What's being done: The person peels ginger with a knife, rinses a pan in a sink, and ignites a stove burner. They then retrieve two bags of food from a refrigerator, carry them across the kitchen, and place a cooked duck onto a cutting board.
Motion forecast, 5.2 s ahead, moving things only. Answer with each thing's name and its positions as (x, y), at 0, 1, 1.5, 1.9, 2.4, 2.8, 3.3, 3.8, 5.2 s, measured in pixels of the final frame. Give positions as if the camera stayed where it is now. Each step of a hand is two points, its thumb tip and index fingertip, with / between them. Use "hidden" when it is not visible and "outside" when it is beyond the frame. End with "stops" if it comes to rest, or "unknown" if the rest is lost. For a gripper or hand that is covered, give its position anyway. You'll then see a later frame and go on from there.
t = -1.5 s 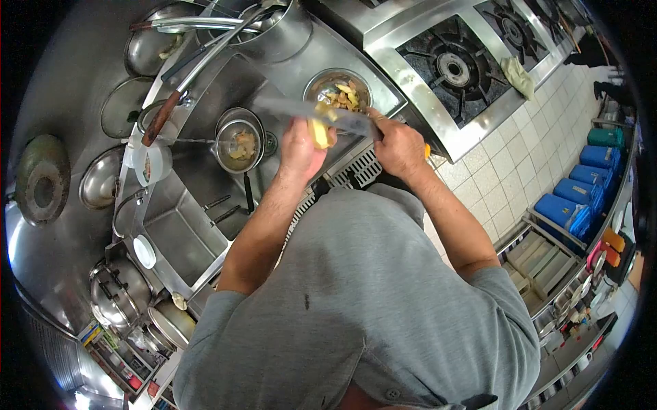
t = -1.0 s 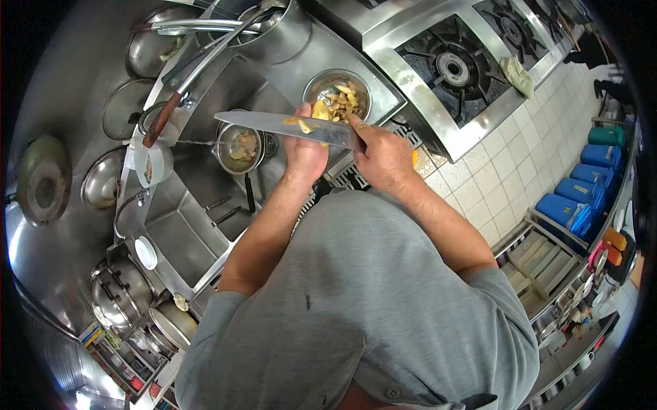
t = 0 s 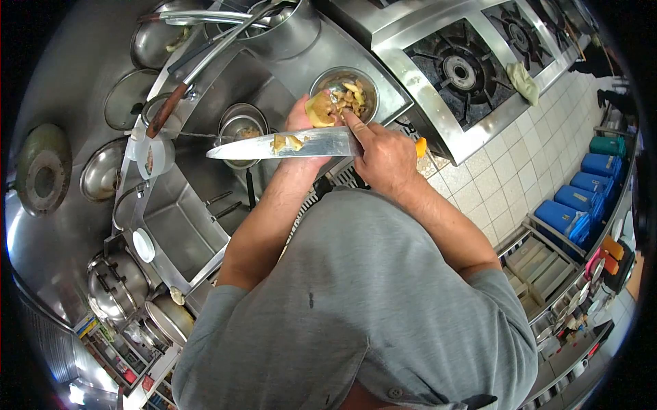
chef's knife with orange handle: (313, 143) (323, 127) (369, 99) (336, 111) (337, 113) (331, 119) (380, 109) (408, 113) (305, 157)
piece of ginger: (320, 111) (330, 103) (321, 106) (330, 105) (325, 114) (338, 111) (313, 120) (358, 132) (298, 118)
left hand: (308, 91)/(330, 87) (316, 87)/(336, 86) (310, 87)/(326, 84) (315, 85)/(335, 84) (310, 88)/(334, 87) (322, 94)/(338, 97) (300, 99)/(318, 104) (361, 138)/(363, 90) (287, 92)/(310, 86)
right hand: (363, 145)/(348, 109) (369, 135)/(358, 107) (401, 122)/(395, 99) (374, 128)/(364, 99) (382, 131)/(374, 102) (373, 130)/(363, 98) (413, 128)/(406, 106) (430, 128)/(439, 94) (359, 150)/(336, 117)

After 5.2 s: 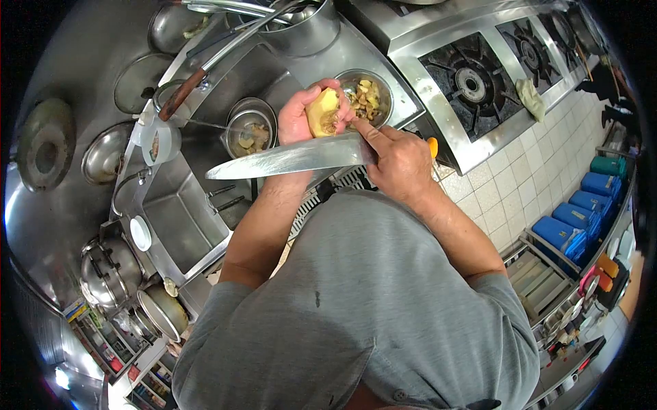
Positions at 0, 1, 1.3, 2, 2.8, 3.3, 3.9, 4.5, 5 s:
chef's knife with orange handle: (323, 153) (325, 135) (327, 133) (353, 112) (338, 128) (338, 130) (340, 128) (377, 107) (361, 73)
piece of ginger: (322, 113) (332, 110) (335, 113) (342, 134) (348, 119) (346, 117) (348, 123) (344, 126) (341, 119)
left hand: (314, 86)/(337, 83) (318, 94)/(335, 86) (321, 96)/(336, 88) (326, 110)/(340, 106) (340, 104)/(353, 100) (335, 102)/(346, 101) (334, 105)/(349, 102) (328, 100)/(349, 107) (322, 95)/(342, 97)
right hand: (376, 151)/(357, 116) (372, 144)/(360, 114) (368, 144)/(356, 121) (387, 134)/(381, 107) (379, 138)/(373, 113) (376, 141)/(368, 116) (376, 139)/(370, 115) (386, 125)/(381, 112) (364, 113)/(358, 105)

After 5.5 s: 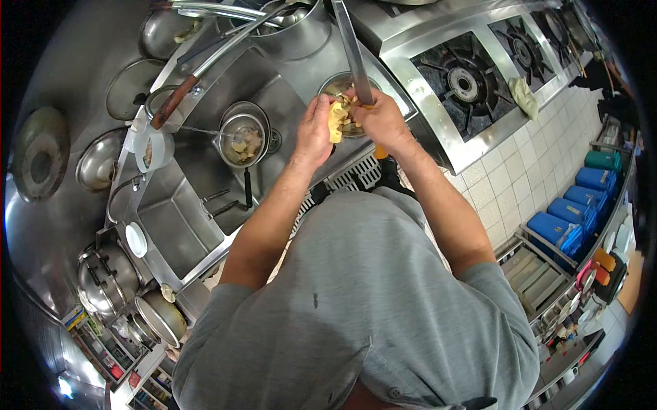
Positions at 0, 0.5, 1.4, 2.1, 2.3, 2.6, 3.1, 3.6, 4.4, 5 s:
chef's knife with orange handle: (358, 72) (356, 74) (310, 142) (351, 111) (320, 144) (318, 140) (316, 131) (322, 124) (328, 123) (329, 127)
piece of ginger: (336, 121) (327, 117) (313, 104) (322, 116) (315, 108) (315, 105) (325, 104) (330, 111) (335, 127) (336, 130)
left hand: (321, 95)/(338, 97) (309, 91)/(328, 90) (288, 77)/(321, 76) (301, 88)/(331, 89) (296, 80)/(324, 81) (299, 77)/(322, 79) (310, 81)/(331, 82) (315, 86)/(334, 84) (317, 105)/(332, 101) (324, 107)/(333, 109)
right hand: (349, 108)/(350, 94) (355, 104)/(357, 91) (355, 141)/(337, 108) (358, 125)/(352, 102) (365, 144)/(351, 116) (365, 148)/(347, 115) (363, 141)/(348, 110) (363, 134)/(348, 110) (363, 137)/(354, 116) (370, 136)/(359, 113)

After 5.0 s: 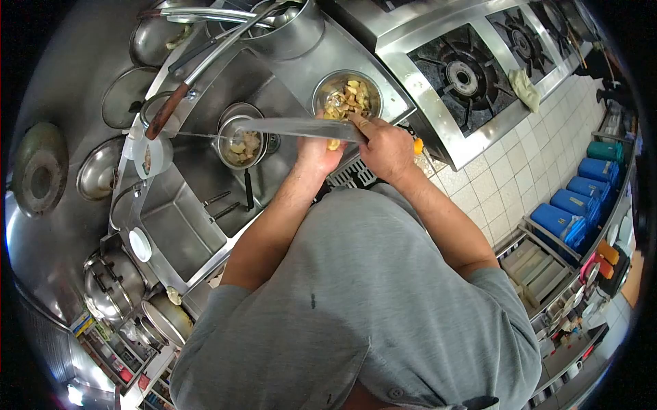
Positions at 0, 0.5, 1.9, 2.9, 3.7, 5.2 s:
chef's knife with orange handle: (324, 129) (327, 128) (309, 142) (314, 134) (321, 127) (312, 129)
piece of ginger: (333, 131) (338, 134) (317, 107) (332, 109) (336, 117) (322, 108)
left hand: (319, 108)/(329, 110) (328, 105)/(336, 105) (287, 81)/(313, 83) (309, 88)/(334, 92) (320, 92)/(346, 93) (283, 85)/(307, 87)
right hand: (367, 137)/(354, 114) (366, 137)/(355, 113) (357, 143)/(340, 110) (359, 140)/(349, 110) (362, 135)/(352, 108) (353, 135)/(343, 100)

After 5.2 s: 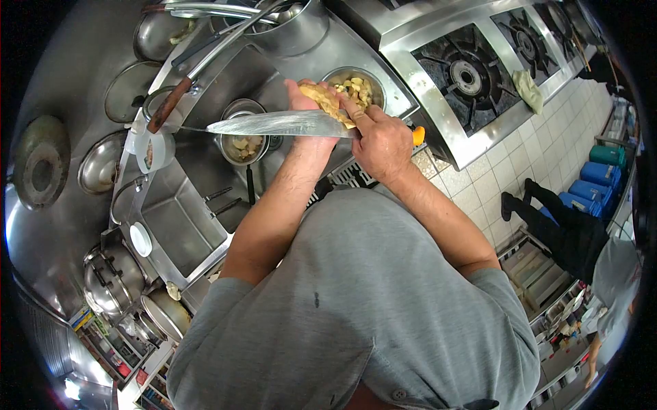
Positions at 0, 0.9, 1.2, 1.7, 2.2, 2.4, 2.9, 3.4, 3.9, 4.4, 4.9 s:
chef's knife with orange handle: (314, 124) (318, 128) (334, 119) (378, 103) (326, 135) (348, 113) (342, 124) (373, 103) (344, 118) (373, 104) (335, 123)
piece of ginger: (325, 104) (323, 103) (327, 111) (313, 121) (335, 117) (333, 131) (333, 127) (325, 121) (336, 121) (330, 127) (337, 136)
left hand: (286, 80)/(311, 83) (306, 83)/(328, 89) (314, 82)/(329, 93) (304, 93)/(319, 105) (327, 95)/(348, 96) (321, 101)/(336, 108) (325, 97)/(338, 105) (313, 99)/(328, 104) (320, 89)/(342, 93) (320, 99)/(336, 109) (335, 107)/(340, 108)
right hand: (356, 131)/(346, 96) (359, 135)/(345, 103) (376, 129)/(364, 101) (405, 121)/(396, 97) (367, 140)/(357, 115) (384, 128)/(377, 104) (379, 128)/(371, 108) (407, 123)/(399, 102) (380, 128)/(372, 106) (408, 125)/(399, 103) (375, 135)/(366, 109)

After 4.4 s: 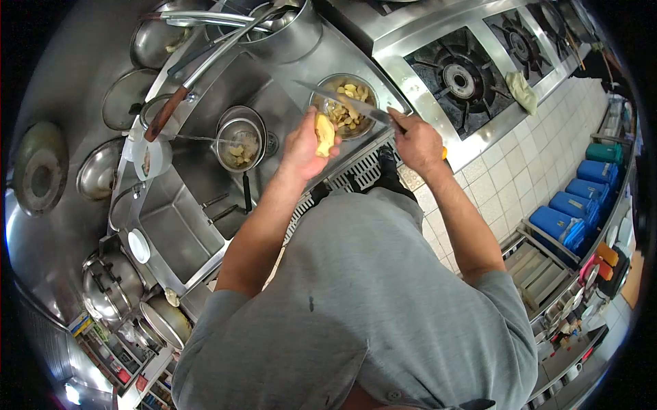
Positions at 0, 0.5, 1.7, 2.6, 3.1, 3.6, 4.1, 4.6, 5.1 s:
chef's knife with orange handle: (365, 110) (329, 130) (441, 90) (362, 79) (340, 81) stops
piece of ginger: (323, 134) (330, 143) (345, 127) (207, 139) (243, 145) (223, 147) (232, 156) (222, 163) (207, 175)
round steel strainer bowl of ginger: (238, 146) (238, 146) (238, 146) (238, 146) (238, 146) (221, 151) (233, 160) (221, 174) (221, 174)
frying pan with black handle: (241, 136) (241, 136) (241, 136) (241, 136) (241, 136) (254, 134) (250, 123) (242, 114) (235, 133)
left hand: (312, 107)/(329, 116) (328, 115)/(333, 116) (355, 131)/(343, 91) (193, 126)/(194, 123) (237, 158)/(236, 162) (226, 172)/(226, 171) (240, 179)/(241, 180) (212, 141)/(215, 142) (223, 169)/(236, 175)
right hand: (400, 131)/(391, 109) (367, 142)/(358, 116) (472, 104)/(471, 82) (366, 85)/(363, 70) (261, 165)/(265, 163) (247, 187)/(251, 192) (273, 155)/(279, 147) (282, 163)/(287, 145) (240, 186)/(247, 184)

